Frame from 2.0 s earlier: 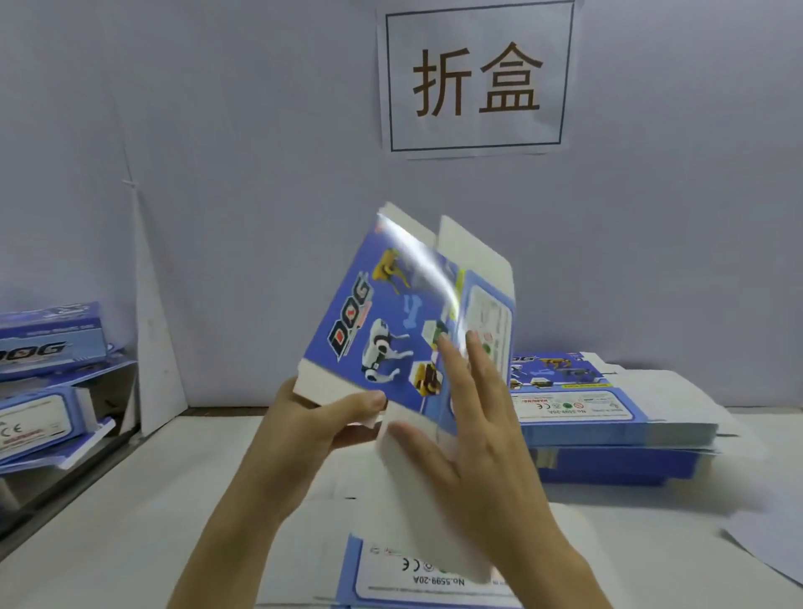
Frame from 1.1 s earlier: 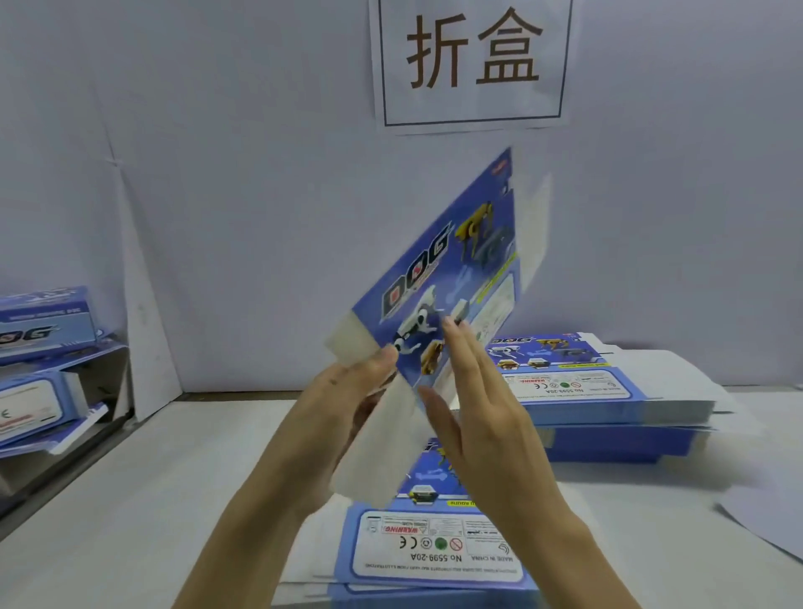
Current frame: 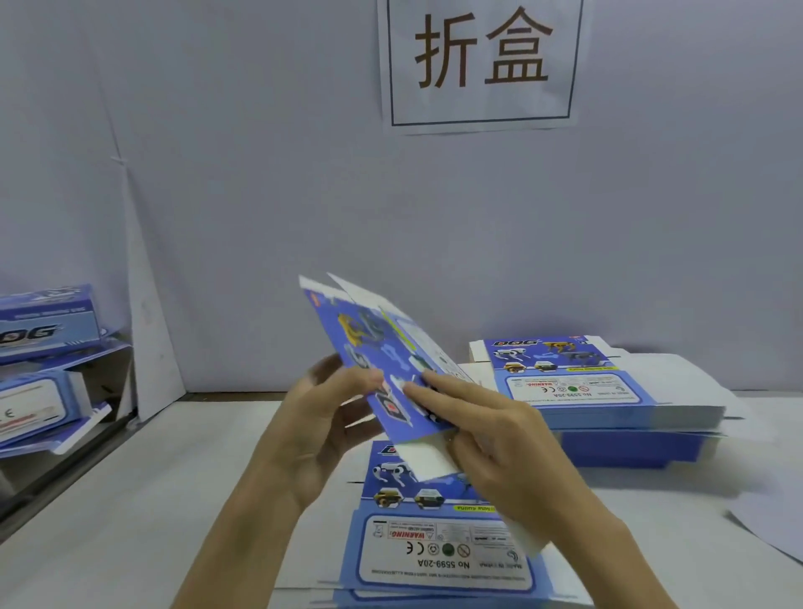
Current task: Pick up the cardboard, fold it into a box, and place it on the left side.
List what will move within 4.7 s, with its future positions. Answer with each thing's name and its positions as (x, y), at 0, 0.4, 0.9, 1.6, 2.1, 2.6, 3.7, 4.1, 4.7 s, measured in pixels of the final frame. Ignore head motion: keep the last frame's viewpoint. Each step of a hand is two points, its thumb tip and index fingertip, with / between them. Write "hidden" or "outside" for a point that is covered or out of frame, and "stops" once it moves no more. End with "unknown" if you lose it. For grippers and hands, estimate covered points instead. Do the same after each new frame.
blue DOG toy cardboard box: (395, 370) (404, 364) (398, 355) (430, 375) (443, 370) (441, 385) (460, 377) (450, 392) (463, 388)
left hand: (394, 387)/(394, 362) (405, 364)/(426, 351) (396, 365)/(416, 337) (411, 438)/(422, 376) (376, 379)/(375, 362) (371, 373)/(373, 360) (421, 447)/(386, 336) (427, 453)/(401, 353) (467, 470)/(408, 321)
right hand: (447, 424)/(398, 389) (439, 398)/(439, 329) (444, 400)/(434, 348) (481, 372)/(450, 365) (499, 367)/(500, 391) (511, 362)/(503, 352) (596, 325)/(508, 324) (493, 357)/(479, 379) (529, 371)/(539, 416)

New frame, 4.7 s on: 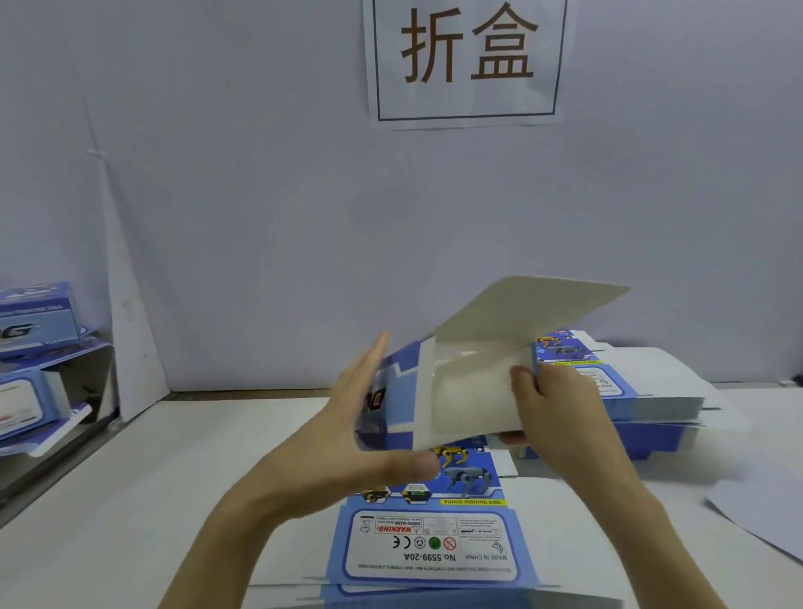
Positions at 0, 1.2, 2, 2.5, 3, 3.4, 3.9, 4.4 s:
blue DOG toy cardboard box: (449, 383) (443, 345) (424, 381) (421, 372) (415, 381) (421, 391) (420, 398) (411, 390)
left hand: (451, 464)/(394, 316) (456, 466)/(353, 281) (431, 436)/(377, 353) (449, 470)/(384, 277) (458, 471)/(430, 326) (457, 487)/(441, 339) (459, 492)/(452, 361) (440, 478)/(424, 358)
right hand: (515, 366)/(524, 409) (487, 360)/(482, 377) (503, 369)/(488, 375) (546, 331)/(520, 325) (588, 305)/(546, 283) (532, 334)/(506, 333) (539, 327)/(515, 328) (528, 332)/(491, 309)

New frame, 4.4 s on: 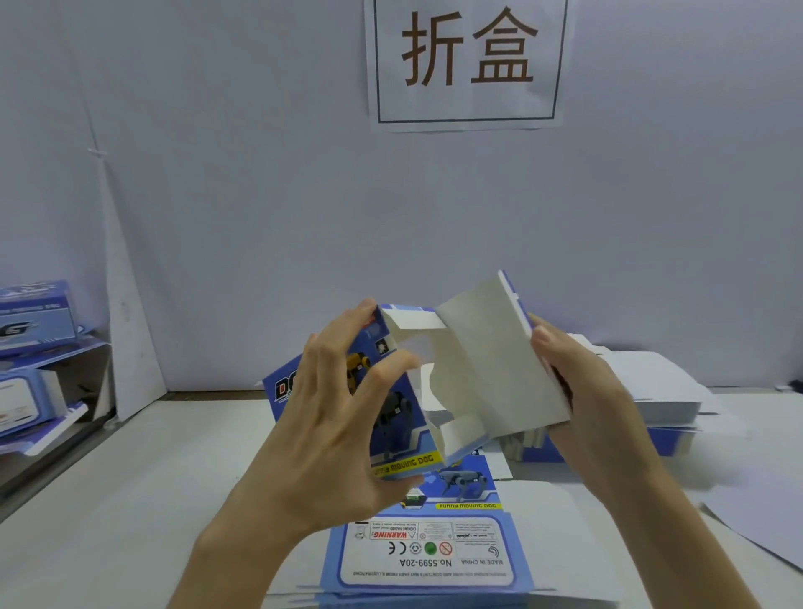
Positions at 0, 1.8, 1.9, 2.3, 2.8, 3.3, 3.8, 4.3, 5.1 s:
blue DOG toy cardboard box: (408, 392) hidden (378, 370) (369, 357) (373, 345) (414, 452) (417, 456) (410, 446) (414, 452)

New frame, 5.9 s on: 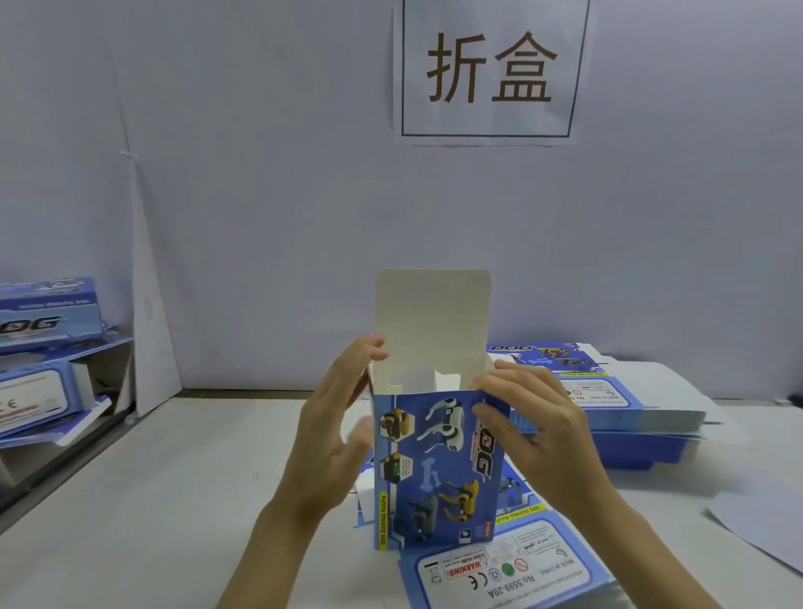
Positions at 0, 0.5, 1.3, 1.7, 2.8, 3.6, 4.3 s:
blue DOG toy cardboard box: (437, 458) (439, 453) (454, 475) (451, 476) (451, 470) (420, 418) (406, 368)
left hand: (378, 405)/(389, 353) (390, 421)/(377, 376) (445, 476)/(423, 404) (439, 472)/(414, 405) (443, 465)/(412, 406) (413, 442)/(398, 405) (377, 372)/(383, 392)
right hand: (479, 400)/(471, 385) (478, 397)/(477, 371) (483, 294)/(479, 279) (469, 412)/(480, 434) (446, 298)/(440, 295) (562, 274)/(546, 251) (432, 399)/(476, 326)

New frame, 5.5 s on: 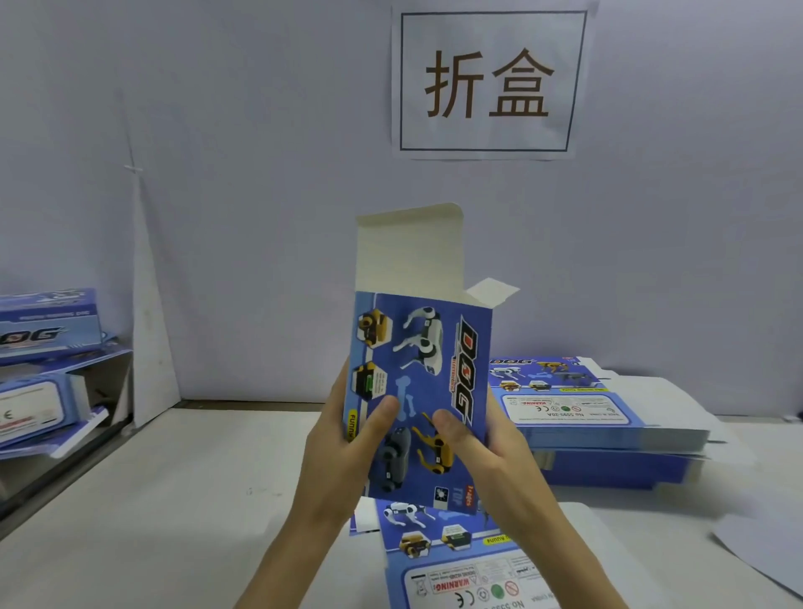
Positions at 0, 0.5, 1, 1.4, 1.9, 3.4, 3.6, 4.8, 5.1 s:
blue DOG toy cardboard box: (418, 392) (408, 383) (401, 364) outside (172, 423) (172, 423) (172, 423) (172, 423) (161, 423)
blue DOG toy cardboard box: (452, 552) (452, 552) (452, 552) (452, 552) (456, 549) (440, 354) (448, 359) (406, 426) (337, 458)
left hand: (397, 398)/(379, 366) (364, 388)/(375, 390) (345, 429)/(349, 364) (16, 232)/(70, 231) (435, 532)/(410, 478) (389, 398)/(406, 370) (388, 398)/(386, 349) (300, 370)/(317, 389) (158, 446)/(102, 403)
right hand: (435, 415)/(440, 370) (428, 423)/(469, 349) (434, 416)/(449, 362) (412, 419)/(407, 388) (419, 472)/(407, 456) (462, 417)/(468, 344) (501, 403)/(507, 343) (474, 409)/(470, 396) (417, 445)/(412, 429)

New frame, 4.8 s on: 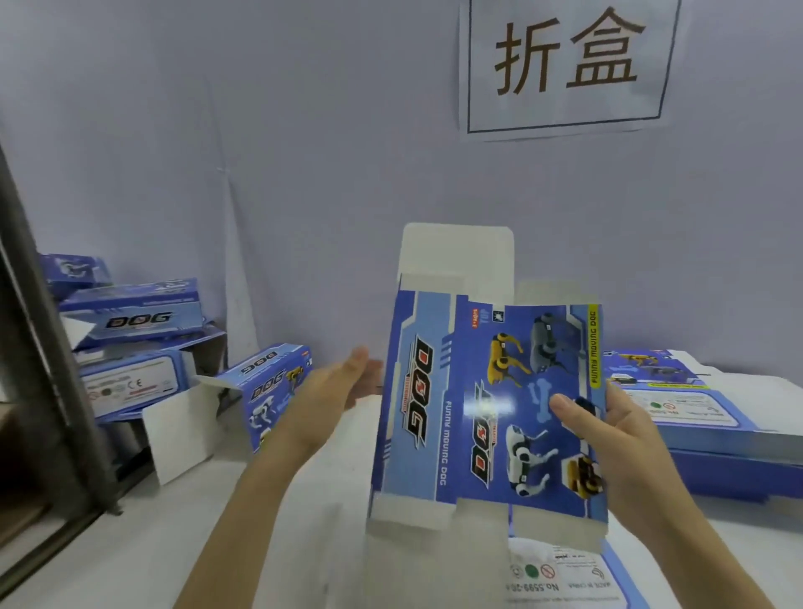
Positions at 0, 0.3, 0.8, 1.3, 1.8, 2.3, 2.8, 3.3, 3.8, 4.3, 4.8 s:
blue DOG toy cardboard box: (257, 396) (250, 399) (245, 366) (215, 248) stops
blue DOG toy cardboard box: (487, 408) (421, 436) (397, 435) (413, 407) (490, 374) (536, 362) (577, 382) (559, 393) (582, 367) (564, 372) (542, 381)
left hand: (373, 354)/(387, 373) (248, 419)/(203, 379) (189, 366)/(193, 363) (307, 255)/(333, 286) (453, 381)/(414, 352) (489, 391)/(435, 336) (505, 474)/(478, 349) (500, 472)/(495, 362) (550, 450)/(479, 324) (514, 338)/(482, 331) (430, 366)/(437, 407)
right hand: (550, 399)/(546, 385) (488, 432)/(483, 416) (471, 436)/(463, 419) (489, 417)/(481, 397) (541, 385)/(531, 388) (567, 381)/(553, 366) (646, 349)/(596, 330) (566, 400)/(541, 380) (611, 387)/(602, 419) (581, 376)/(597, 414) (568, 377)/(579, 406)

